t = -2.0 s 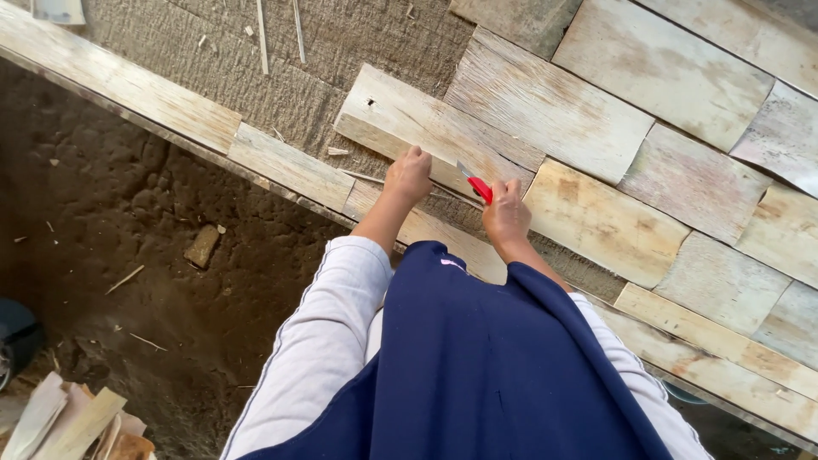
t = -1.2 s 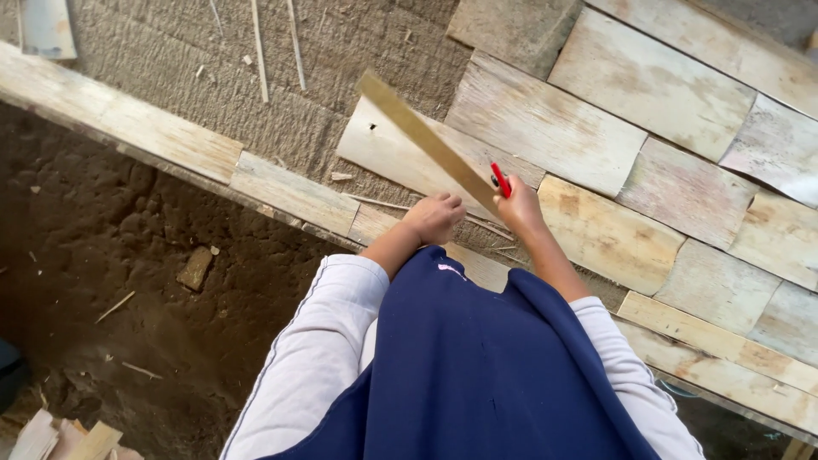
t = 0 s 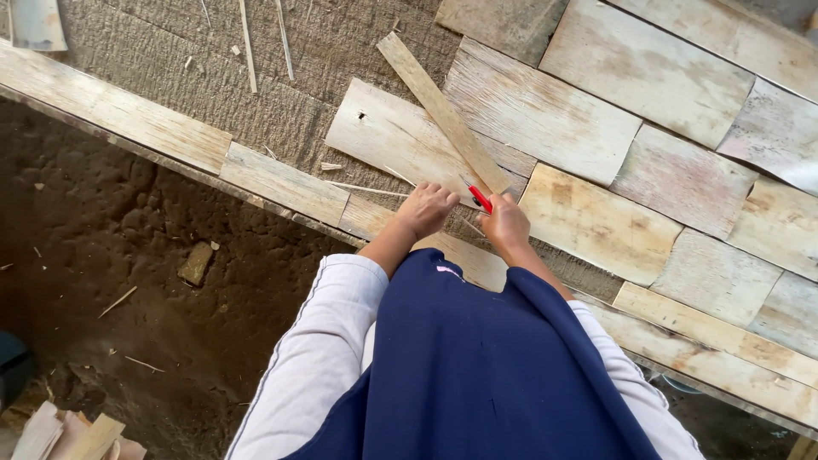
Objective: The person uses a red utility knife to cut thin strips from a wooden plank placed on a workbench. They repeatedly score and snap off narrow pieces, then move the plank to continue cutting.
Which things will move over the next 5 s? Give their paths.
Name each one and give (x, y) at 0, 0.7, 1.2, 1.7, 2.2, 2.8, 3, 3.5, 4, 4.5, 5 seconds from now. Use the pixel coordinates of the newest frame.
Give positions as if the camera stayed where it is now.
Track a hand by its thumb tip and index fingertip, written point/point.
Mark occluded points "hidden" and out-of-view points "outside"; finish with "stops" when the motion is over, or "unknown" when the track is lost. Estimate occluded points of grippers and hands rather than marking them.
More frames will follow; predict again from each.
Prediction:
red utility knife: (479, 197) (503, 194) (519, 195) (494, 180) (488, 180) (482, 174) (477, 167) (459, 159) (478, 169) (510, 190) (491, 181)
wooden straightedge slat: (442, 114) (441, 111) (445, 113) (438, 114) (436, 110) (431, 105) (430, 99) (425, 97) (429, 97) (440, 115) (432, 112)
thin pale wood strip: (377, 192) (377, 192) (377, 192) (377, 192) (377, 192) (377, 192) (374, 181) (339, 167) (290, 47) stops
very thin wood sliver: (415, 185) (432, 177) (450, 201) (472, 210) (448, 212) (401, 186) (426, 195) (371, 138) (302, 66) stops
left hand: (444, 210)/(451, 202) (467, 211)/(468, 205) (483, 215)/(485, 211) (482, 219)/(485, 210) (453, 213)/(453, 208) (412, 193)/(414, 189) (418, 193)/(420, 190) (386, 153)/(392, 139) (412, 184)/(423, 180) (482, 240)/(476, 221) (487, 229)/(484, 222)
right hand: (478, 222)/(486, 211) (498, 212)/(501, 207) (514, 212)/(522, 205) (496, 201)/(501, 191) (495, 198)/(498, 191) (484, 189)/(490, 180) (480, 182)/(486, 174) (463, 175)/(465, 165) (463, 176)/(473, 179) (502, 206)/(503, 200) (487, 201)/(491, 195)

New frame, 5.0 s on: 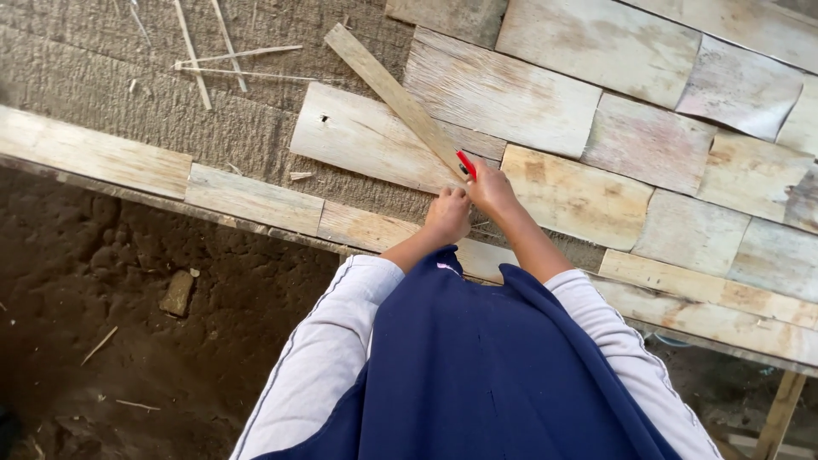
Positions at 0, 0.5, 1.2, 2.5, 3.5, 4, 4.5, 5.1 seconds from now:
red utility knife: (467, 165) (461, 161) (407, 119) (375, 125) (394, 126) stops
wooden straightedge slat: (397, 102) (398, 100) (372, 74) (285, 103) (283, 114) stops
left hand: (469, 214)/(465, 207) (412, 216)/(411, 216) (309, 143)/(300, 131) (305, 87)/(314, 67) (311, 114)/(305, 109) (313, 119)/(304, 112) stops
right hand: (465, 185)/(468, 178) (464, 183)/(466, 178) (405, 138)/(422, 122) (362, 136)/(378, 129) (389, 146)/(402, 129) (390, 155)/(404, 132) stops

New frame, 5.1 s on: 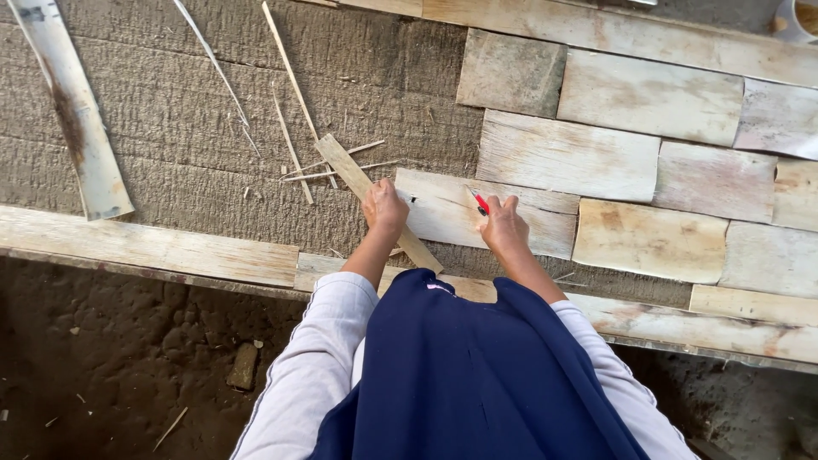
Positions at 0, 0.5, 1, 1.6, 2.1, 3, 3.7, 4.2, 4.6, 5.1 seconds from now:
red utility knife: (482, 203) (482, 206) (484, 212) (578, 230) (552, 240) (589, 214) (564, 229) (597, 213) (591, 209) (543, 223)
left hand: (400, 203)/(390, 195) (402, 203)/(391, 192) (437, 240)/(439, 207) (498, 254)/(506, 220) (517, 251)/(521, 208) (519, 246)/(533, 206) (522, 246)/(528, 206) (522, 247)/(528, 206) (520, 247)/(529, 205) (492, 224)/(492, 198)
right hand: (481, 229)/(489, 207) (482, 229)/(489, 210) (484, 228)/(490, 218) (571, 240)/(581, 235) (548, 254)/(556, 252) (581, 230)/(590, 222) (557, 240)/(566, 241) (583, 233)/(596, 223) (575, 233)/(594, 217) (536, 235)/(541, 227)

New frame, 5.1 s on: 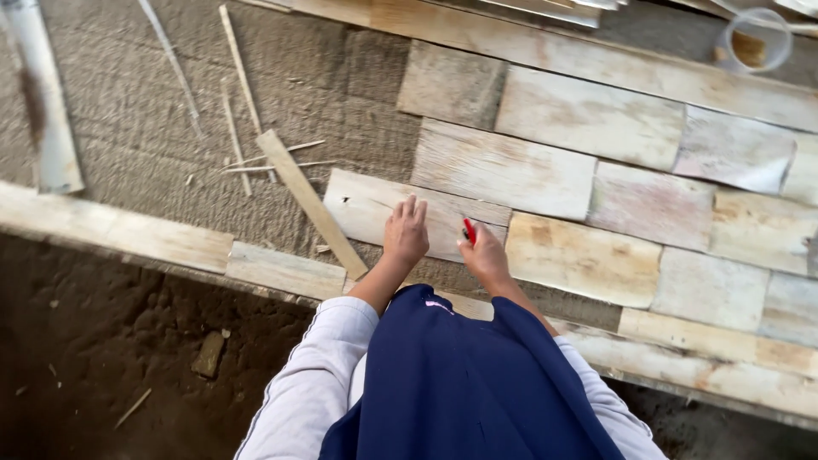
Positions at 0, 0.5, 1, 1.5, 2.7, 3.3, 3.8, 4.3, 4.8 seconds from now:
red utility knife: (469, 230) (362, 254) (329, 241) (304, 192) (270, 152) (272, 144) (232, 132) (101, 105) (123, 114)
wooden straightedge slat: (313, 204) (310, 208) (295, 173) (188, 153) (136, 123) stops
long tan wood strip: (247, 89) (247, 89) (247, 89) (247, 89) (261, 97) (257, 89) (207, 79) (95, 37) (78, 87)
short tapered wood strip: (235, 138) (235, 138) (235, 138) (235, 138) (256, 127) (264, 123) (185, 90) (93, 51) (89, 99)
long whitish wood strip: (173, 57) (173, 57) (173, 57) (173, 57) (182, 52) (184, 49) (137, 73) (98, 45) (68, 57)
left hand: (423, 227)/(425, 202) (329, 219)/(298, 211) (310, 197)/(307, 200) (210, 182)/(211, 176) (222, 116)/(206, 115) (199, 106)/(199, 109) (157, 134)/(160, 129) (101, 134)/(110, 127) (72, 122)/(63, 110)
right hand: (460, 241)/(468, 234) (357, 274)/(368, 256) (318, 254)/(329, 242) (307, 200)/(306, 191) (267, 165)/(276, 158) (272, 158)/(282, 146) (225, 147)/(240, 145) (82, 118)/(98, 110) (114, 122)/(127, 117)

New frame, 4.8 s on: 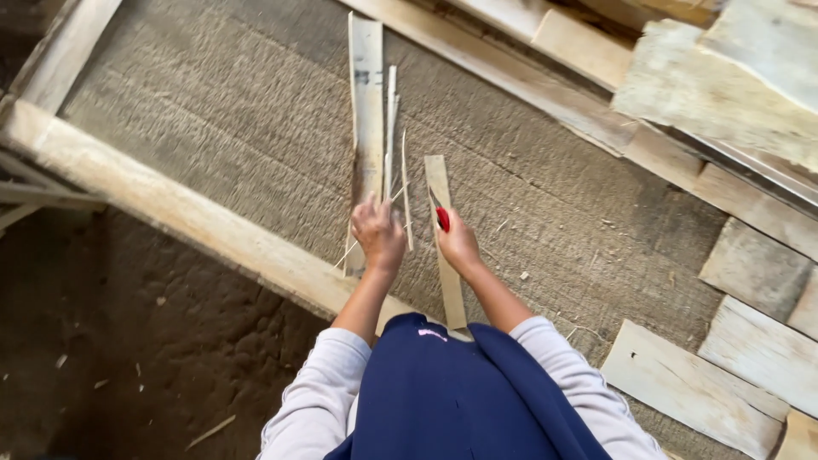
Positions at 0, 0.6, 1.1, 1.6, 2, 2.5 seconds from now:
red utility knife: (442, 218) (529, 250) (630, 269) (800, 216) outside outside
long pale veneer sheet: (773, 49) (773, 49) (773, 49) (773, 49) outside outside
long beige veneer sheet with ragged end: (722, 102) (722, 102) (722, 102) (722, 102) outside outside
left hand: (395, 216)/(390, 202) (514, 257)/(526, 251) (609, 277)/(625, 268) (722, 214)/(719, 194) (742, 139)/(724, 145) outside/(817, 145)
right hand: (436, 226)/(439, 219) (518, 254)/(521, 250) (622, 270)/(619, 269) (794, 198)/(792, 196) outside outside

